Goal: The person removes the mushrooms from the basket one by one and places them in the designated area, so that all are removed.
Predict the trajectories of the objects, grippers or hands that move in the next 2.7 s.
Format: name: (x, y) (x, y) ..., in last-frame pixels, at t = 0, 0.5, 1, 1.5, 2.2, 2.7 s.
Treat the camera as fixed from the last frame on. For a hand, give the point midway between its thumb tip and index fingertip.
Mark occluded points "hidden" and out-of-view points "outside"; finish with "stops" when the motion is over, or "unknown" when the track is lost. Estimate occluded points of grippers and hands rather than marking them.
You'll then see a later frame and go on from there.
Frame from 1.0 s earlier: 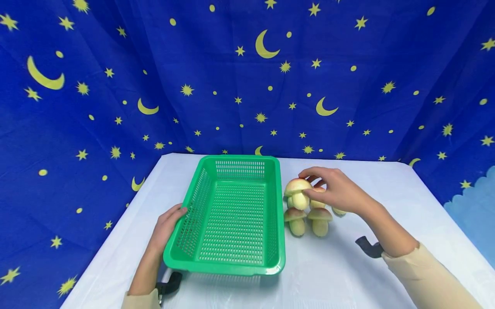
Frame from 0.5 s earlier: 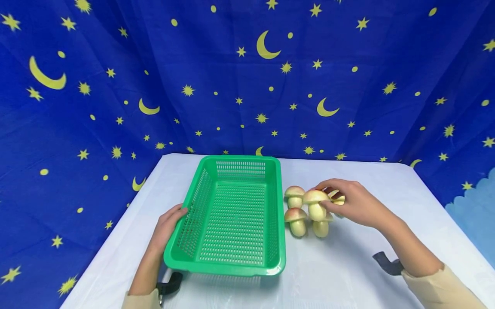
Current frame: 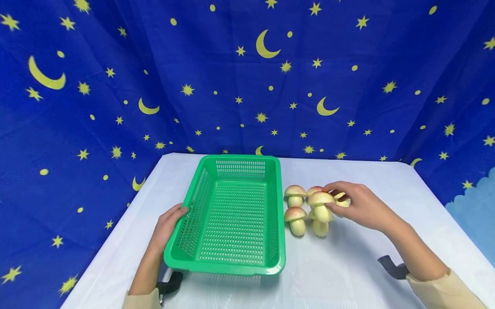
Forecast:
toy mushroom with reddish cap: (322, 206) (329, 207) (336, 211) (344, 214) (346, 219) (345, 221)
right hand: (323, 199) (329, 201) (337, 204) (344, 207) (346, 213) (345, 215)

